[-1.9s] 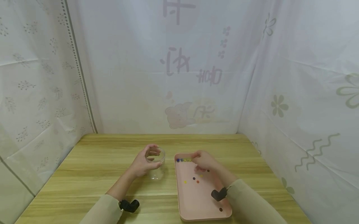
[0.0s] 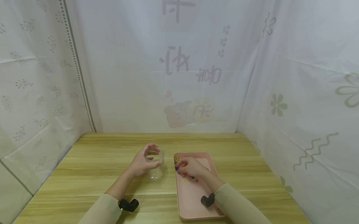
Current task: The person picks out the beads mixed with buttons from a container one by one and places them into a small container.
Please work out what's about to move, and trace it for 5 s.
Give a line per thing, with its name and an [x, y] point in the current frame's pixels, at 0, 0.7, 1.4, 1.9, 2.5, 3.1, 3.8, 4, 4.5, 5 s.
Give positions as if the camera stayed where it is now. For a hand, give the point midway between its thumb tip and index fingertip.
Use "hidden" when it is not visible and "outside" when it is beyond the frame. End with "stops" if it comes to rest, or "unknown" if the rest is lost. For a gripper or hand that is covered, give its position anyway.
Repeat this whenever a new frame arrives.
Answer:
dark blue bead: [176, 168] [178, 165] [181, 159] [181, 156] [177, 150] [168, 143] [161, 144] [161, 145] hidden hidden
right hand: [183, 170] [184, 168] [186, 161] [186, 157] [182, 151] [173, 145] [167, 145] [167, 146] [170, 146] [179, 147]

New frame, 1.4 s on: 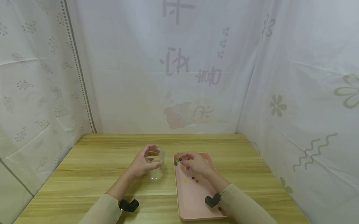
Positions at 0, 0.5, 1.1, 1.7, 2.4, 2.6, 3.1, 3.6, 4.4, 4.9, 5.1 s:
dark blue bead: [181, 160] [181, 157] [177, 150] [169, 144] [162, 144] [161, 146] hidden hidden hidden hidden hidden
right hand: [186, 161] [186, 158] [182, 152] [174, 146] [167, 146] [167, 147] [170, 147] [179, 148] [183, 156] [184, 164] [184, 165]

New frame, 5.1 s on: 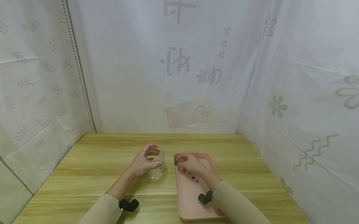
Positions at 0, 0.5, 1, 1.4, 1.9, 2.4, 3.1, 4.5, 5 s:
pale blue-gray bead: [176, 164] [176, 164] [176, 164] [176, 164] [176, 163] [178, 162] [182, 158] [181, 152] [176, 148]
right hand: [184, 165] [184, 166] [182, 165] [182, 165] [183, 165] [185, 162] [188, 159] [187, 152] [181, 149]

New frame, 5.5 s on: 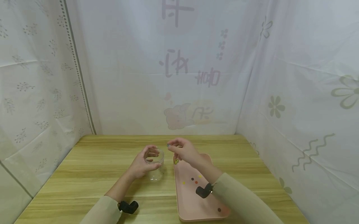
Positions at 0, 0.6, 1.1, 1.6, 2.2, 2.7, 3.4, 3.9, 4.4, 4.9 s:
pale blue-gray bead: [168, 146] [163, 143] [160, 144] [159, 146] [152, 179] stops
right hand: [174, 147] [167, 143] [165, 144] [164, 146] [173, 144] [179, 146] [184, 151] [183, 160] [181, 165] [182, 168]

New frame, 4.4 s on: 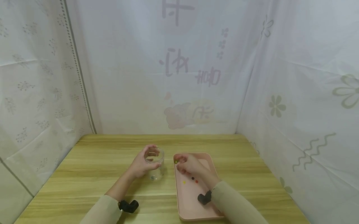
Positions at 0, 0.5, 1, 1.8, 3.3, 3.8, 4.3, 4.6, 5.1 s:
translucent yellow bead: [176, 162] [176, 163] [176, 164] [177, 162] [180, 148] [170, 143] [164, 142] [163, 143] [160, 145]
right hand: [182, 164] [183, 166] [183, 168] [184, 165] [185, 148] [175, 143] [169, 142] [167, 144] [166, 146]

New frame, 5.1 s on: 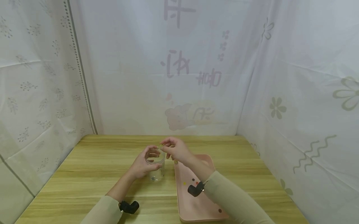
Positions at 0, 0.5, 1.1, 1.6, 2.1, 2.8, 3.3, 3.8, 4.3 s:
translucent yellow bead: [161, 146] [160, 148] [156, 178] stops
right hand: [166, 147] [166, 149] [171, 147] [178, 147] [183, 150] [184, 153] [182, 159] [184, 165] [182, 166]

